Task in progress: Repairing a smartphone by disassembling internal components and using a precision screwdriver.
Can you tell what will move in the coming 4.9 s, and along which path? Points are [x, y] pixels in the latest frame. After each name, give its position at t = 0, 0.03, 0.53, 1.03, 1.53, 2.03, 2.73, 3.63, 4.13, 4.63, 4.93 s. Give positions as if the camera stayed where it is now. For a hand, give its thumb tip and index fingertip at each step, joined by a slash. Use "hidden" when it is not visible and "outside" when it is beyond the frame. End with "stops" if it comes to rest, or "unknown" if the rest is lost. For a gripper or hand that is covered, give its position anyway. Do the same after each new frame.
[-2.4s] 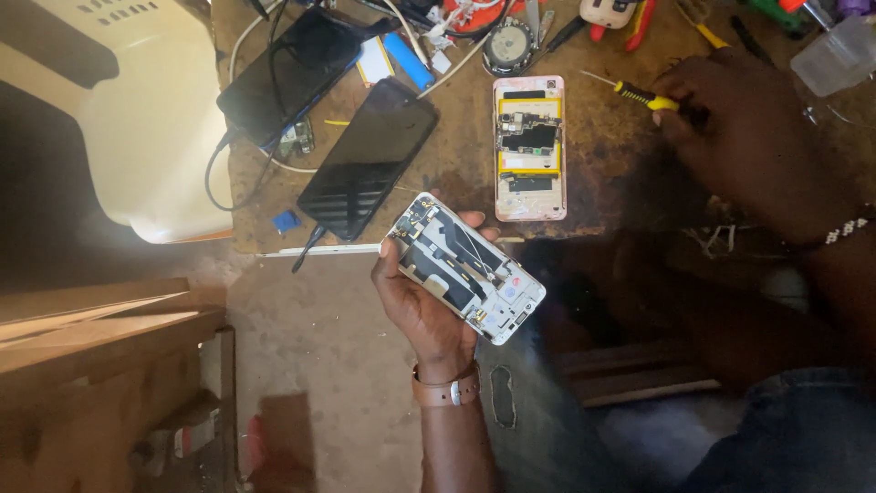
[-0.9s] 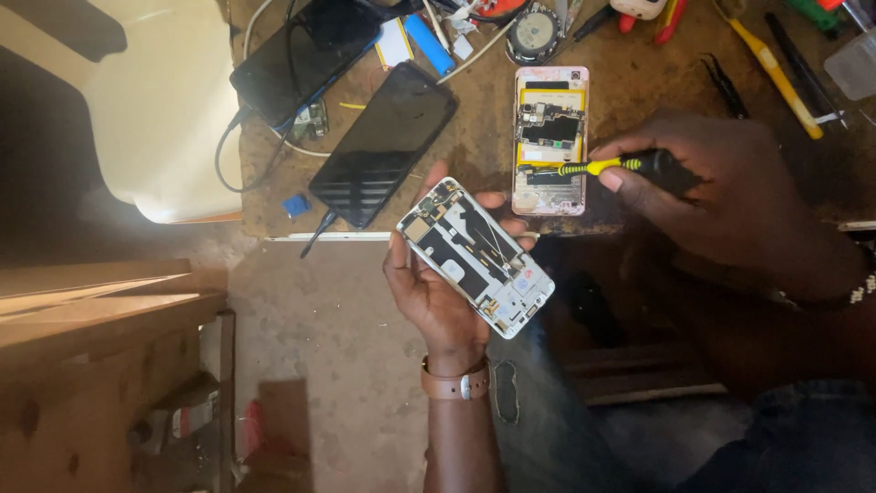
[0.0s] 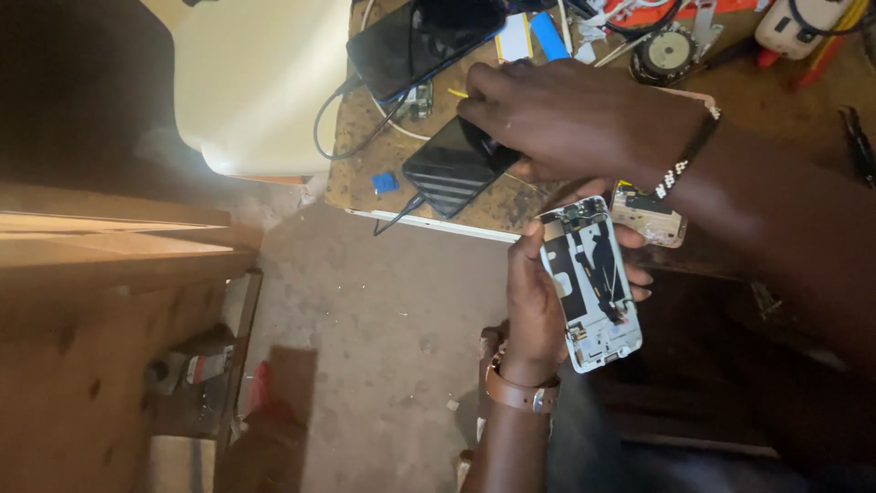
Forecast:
white opened phone frame: [590, 283] [590, 283] [596, 287] [596, 286] [569, 265] [569, 262] [567, 264] [641, 302] stops
yellow and black screwdriver: hidden hidden hidden [782, 144] [790, 173] [740, 182] [728, 187] [764, 207] [727, 211] stops
left hand: [536, 223]/[603, 190] [536, 223]/[603, 190] [544, 223]/[616, 188] [538, 220]/[613, 185] [489, 243]/[540, 177] [498, 236]/[547, 173] [499, 237]/[546, 175] [632, 255]/[668, 191] stops
right hand: [534, 168]/[471, 109] [533, 170]/[473, 112] [533, 160]/[472, 110] [812, 78]/[814, 95] [785, 175]/[794, 168] [735, 194]/[732, 173] [722, 201]/[723, 177] [805, 193]/[773, 182] [762, 200]/[741, 191] [760, 199]/[736, 189] [757, 198]/[734, 186]

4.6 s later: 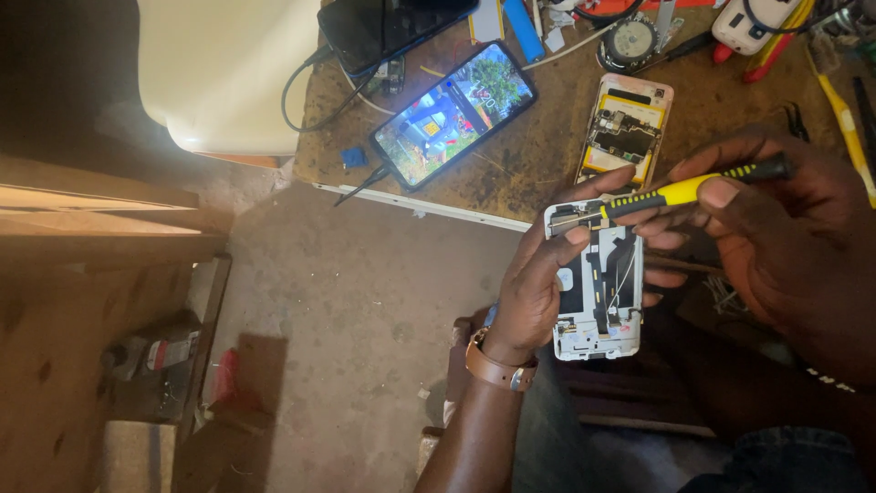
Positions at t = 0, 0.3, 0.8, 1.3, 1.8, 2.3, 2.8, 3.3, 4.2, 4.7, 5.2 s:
yellow and black screwdriver: [677, 193] [676, 192] [675, 191] [676, 196] [731, 171] [692, 192] [687, 189] [688, 189] [679, 194] stops
left hand: [588, 229]/[630, 171] [586, 228]/[628, 170] [586, 227]/[627, 172] [582, 226]/[622, 171] [577, 225]/[614, 166] [597, 226]/[622, 164] [596, 224]/[618, 167] [593, 224]/[616, 166] [588, 219]/[609, 164] stops
right hand: [707, 181]/[688, 173] [704, 180]/[686, 170] [703, 181]/[686, 175] [700, 185]/[687, 182] [762, 159]/[725, 152] [714, 170]/[680, 176] [709, 169]/[676, 175] [710, 169]/[679, 174] [704, 176]/[669, 179] stops

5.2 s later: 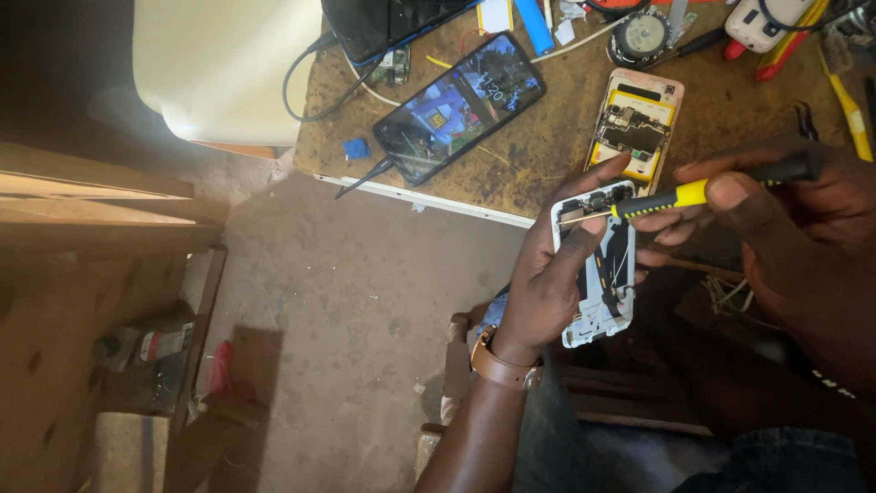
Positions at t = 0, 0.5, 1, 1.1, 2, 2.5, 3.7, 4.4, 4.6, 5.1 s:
white opened phone frame: [597, 264] [596, 263] [587, 258] [587, 260] [603, 262] [618, 279] [602, 271] stops
yellow and black screwdriver: [690, 193] [682, 229] [674, 265] [674, 263] [670, 264] [692, 265] [682, 254] [689, 247] stops
left hand: [601, 217]/[619, 164] [593, 211]/[615, 156] [578, 208]/[586, 134] [578, 208]/[585, 138] [605, 216]/[601, 155] [619, 219]/[629, 173] [602, 214]/[614, 169] stops
right hand: [719, 176]/[684, 178] [697, 240]/[680, 217] [665, 291]/[668, 246] [662, 284]/[665, 239] [666, 294]/[644, 235] [674, 285]/[670, 229] [671, 279]/[680, 206] [673, 261]/[681, 205] [669, 268]/[679, 205] [678, 251]/[705, 181]

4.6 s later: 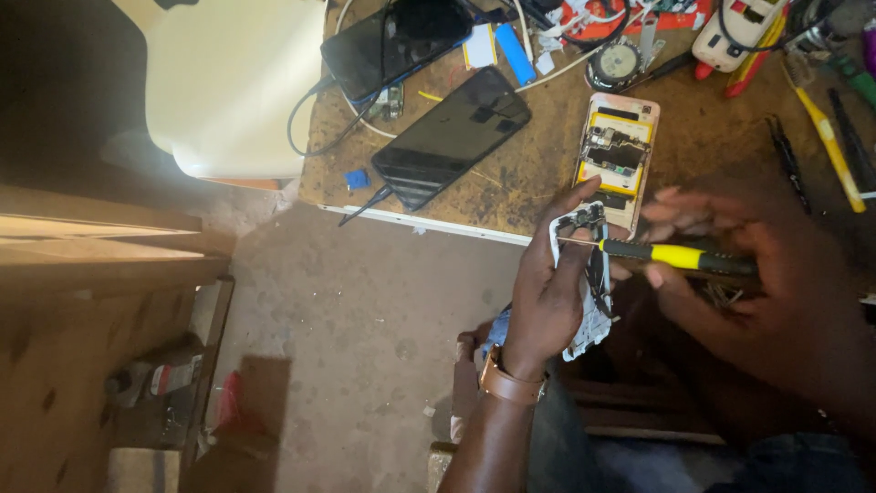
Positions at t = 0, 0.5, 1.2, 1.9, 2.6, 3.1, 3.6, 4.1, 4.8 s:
white opened phone frame: [589, 281] [587, 280] [593, 287] [561, 264] [537, 257] [534, 256] [534, 256] [536, 257] [579, 276]
yellow and black screwdriver: [671, 255] [672, 250] [670, 258] [708, 196] [719, 168] [688, 188] [672, 191] [674, 191] [729, 228]
left hand: [586, 227]/[595, 183] [581, 225]/[592, 183] [587, 228]/[597, 187] [548, 215]/[531, 152] [507, 212]/[499, 168] [500, 211]/[499, 171] [500, 211]/[500, 172] [501, 211]/[505, 171] [546, 234]/[595, 183]
right hand: [651, 274]/[655, 215] [659, 258]/[678, 191] [649, 278]/[646, 223] [711, 218]/[703, 197] [717, 173]/[713, 156] [685, 189]/[675, 180] [669, 197]/[662, 181] [674, 195]/[663, 182] [753, 234]/[720, 207]

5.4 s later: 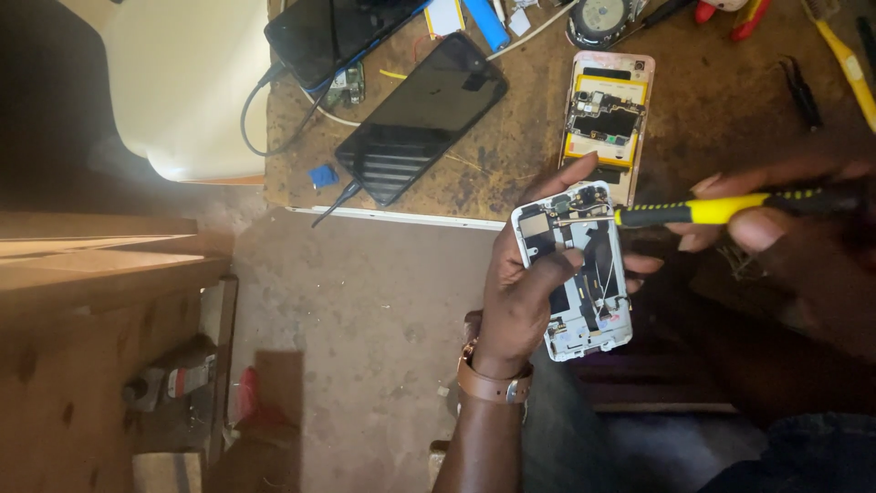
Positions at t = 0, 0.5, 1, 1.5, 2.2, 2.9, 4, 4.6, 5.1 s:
white opened phone frame: [576, 271] [577, 272] [575, 272] [569, 261] [597, 236] [592, 244] stops
yellow and black screwdriver: [719, 210] [722, 207] [709, 207] [745, 182] [761, 168] [732, 176] [726, 181] stops
left hand: [587, 246]/[591, 161] [579, 239]/[592, 165] [578, 238]/[591, 163] [573, 221]/[580, 191] [605, 194]/[616, 144] [602, 202]/[624, 139] stops
right hand: [738, 215]/[708, 191] [747, 214]/[717, 188] [730, 213]/[709, 190] [768, 189]/[740, 162] [767, 168]/[759, 142] [742, 178]/[728, 158] [733, 185]/[723, 162] stops

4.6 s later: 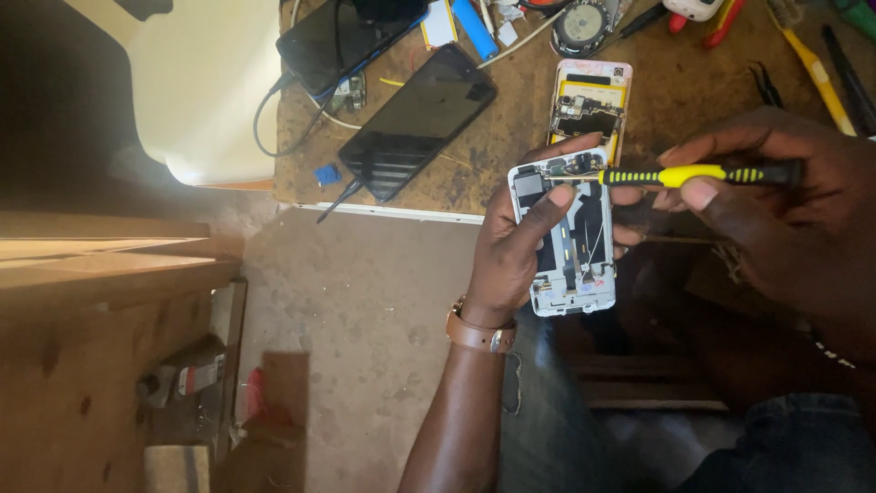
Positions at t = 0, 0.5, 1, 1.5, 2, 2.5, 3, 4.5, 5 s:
yellow and black screwdriver: [680, 175] [684, 174] [668, 198] [645, 221] [646, 205] [660, 204] [658, 203] [645, 198] [648, 200]
left hand: [568, 192]/[595, 139] [568, 193]/[594, 138] [566, 187]/[582, 129] [562, 176]/[578, 123] [567, 179]/[589, 147] [567, 181]/[584, 143] [564, 183]/[566, 165] stops
right hand: [687, 180]/[678, 160] [690, 178]/[682, 161] [666, 211]/[664, 185] [634, 228]/[647, 196] [650, 207]/[646, 155] [641, 223]/[657, 149] [648, 218]/[654, 159] [630, 201]/[644, 126] [643, 210]/[634, 141]

